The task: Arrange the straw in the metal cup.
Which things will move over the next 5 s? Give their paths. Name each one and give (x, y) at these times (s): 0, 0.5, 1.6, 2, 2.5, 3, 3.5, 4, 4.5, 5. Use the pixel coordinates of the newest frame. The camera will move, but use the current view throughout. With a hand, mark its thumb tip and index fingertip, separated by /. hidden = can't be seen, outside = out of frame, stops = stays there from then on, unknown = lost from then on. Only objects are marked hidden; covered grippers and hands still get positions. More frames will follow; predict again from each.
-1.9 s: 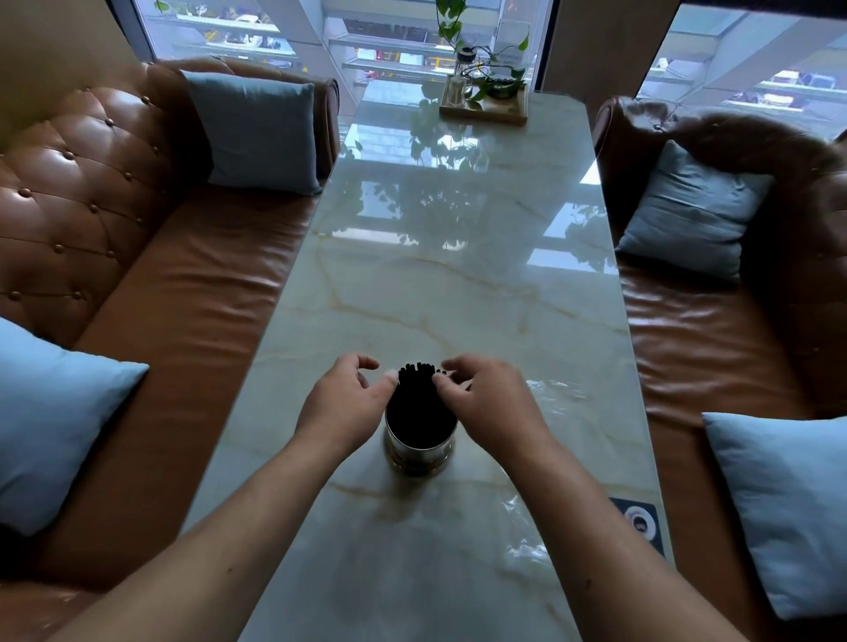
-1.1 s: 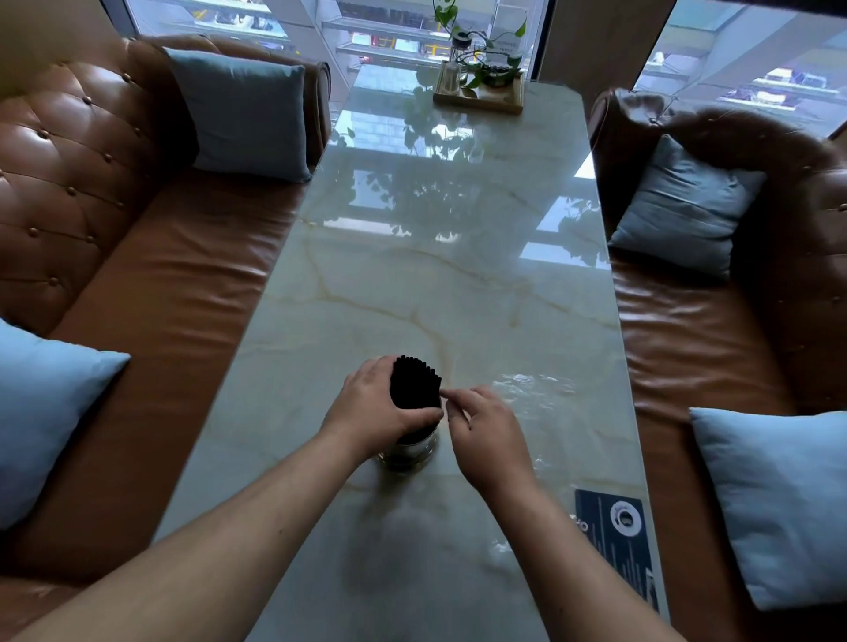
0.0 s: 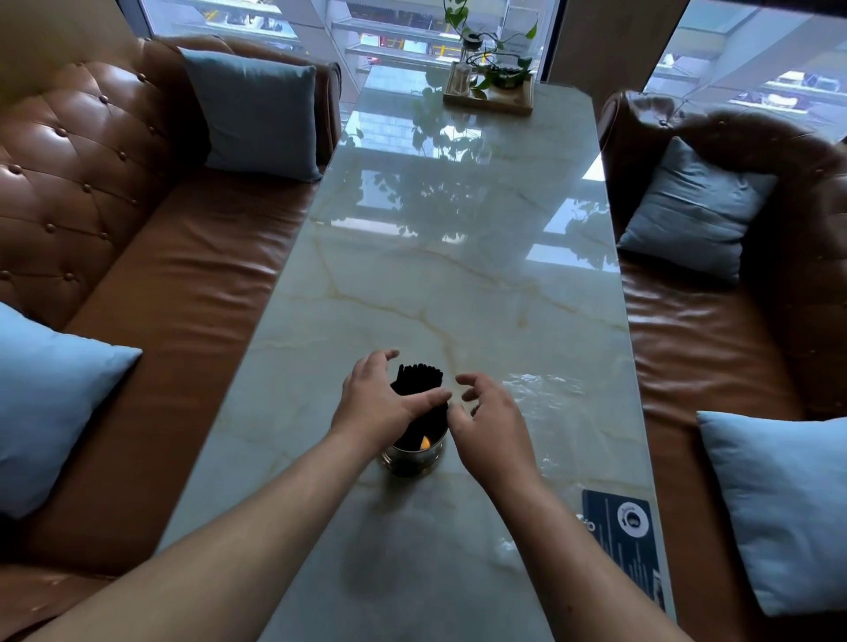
left hand: (447, 390)/(397, 356) (410, 392)/(397, 378) (425, 416)/(415, 385) (429, 396)/(418, 391) (410, 405)/(379, 361) (413, 383)/(415, 364) (423, 389)/(406, 373) (421, 373)/(413, 371) (423, 400)/(417, 368) (442, 386)/(426, 356)
right hand: (455, 403)/(457, 379) (430, 389)/(430, 386) (441, 416)/(437, 385) (444, 390)/(442, 392) (454, 412)/(459, 409) (443, 385)/(439, 378) (447, 385)/(444, 373) (442, 375)/(432, 366) (449, 383)/(457, 372) (444, 376)/(432, 379)

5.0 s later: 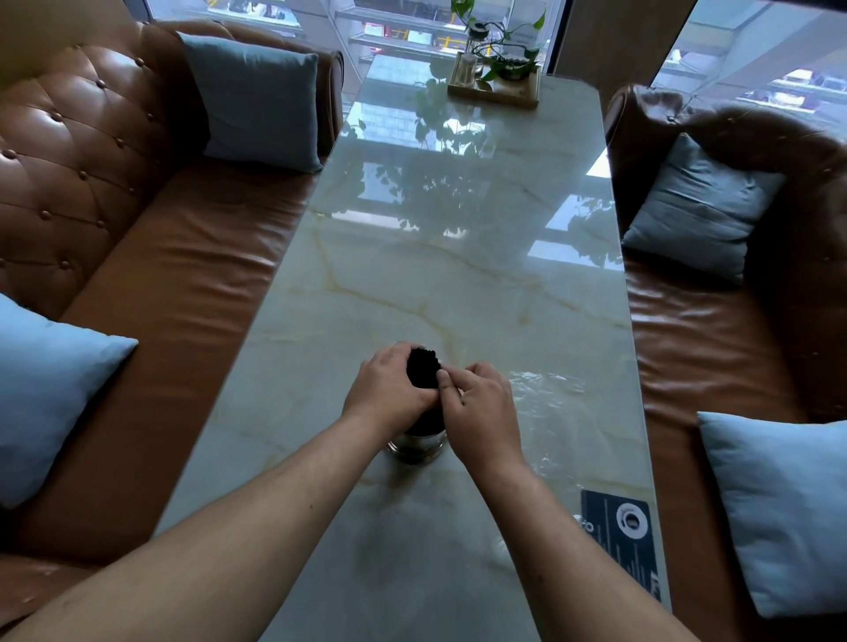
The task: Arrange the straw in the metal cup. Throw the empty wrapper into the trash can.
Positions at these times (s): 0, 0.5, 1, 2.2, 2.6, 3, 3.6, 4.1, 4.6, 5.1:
clear plastic wrapper: (544, 450) (544, 450) (544, 450) (544, 450) (544, 450) (544, 450) (560, 506) outside outside outside
left hand: (442, 383)/(426, 353) (449, 371)/(435, 376) (447, 390)/(417, 356) (547, 391)/(528, 337) (533, 456)/(509, 417) (511, 463)/(495, 456) (531, 488)/(520, 495) outside/(368, 620) outside outside
right hand: (444, 373)/(432, 376) (465, 374)/(460, 360) (458, 390)/(456, 374) (548, 413)/(577, 382) (576, 458)/(594, 426) (569, 469)/(582, 453) (591, 524)/(582, 516) outside outside outside

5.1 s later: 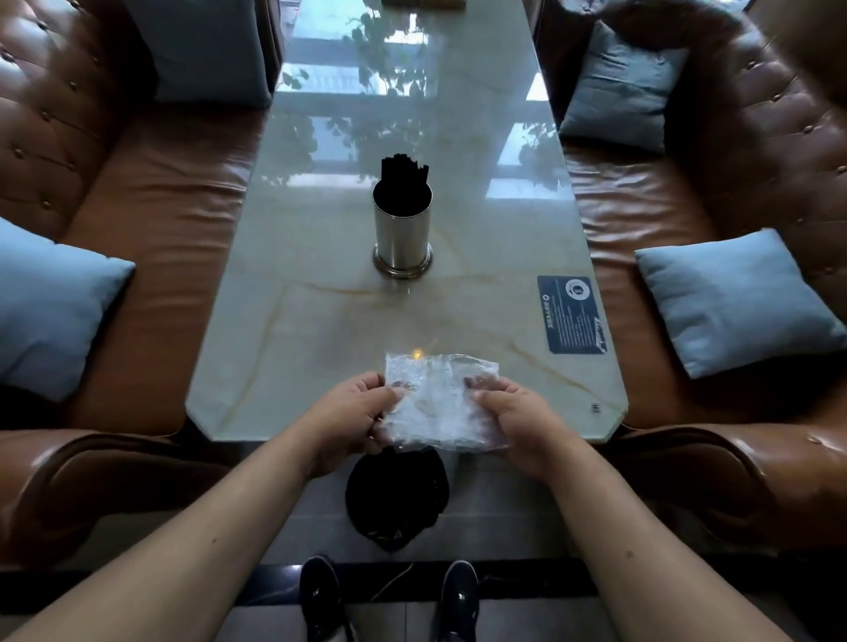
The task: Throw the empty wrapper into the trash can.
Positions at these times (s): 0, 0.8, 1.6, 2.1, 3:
clear plastic wrapper: (441, 402) (436, 447) (386, 479) (382, 479) hidden
left hand: (404, 394)/(409, 397) (406, 420)/(417, 406) (390, 397)/(376, 358) (388, 396)/(375, 363) (384, 402)/(376, 367)
right hand: (470, 400)/(461, 387) (445, 437)/(442, 411) (406, 488)/(401, 488) (399, 482)/(395, 481) (389, 495)/(406, 478)

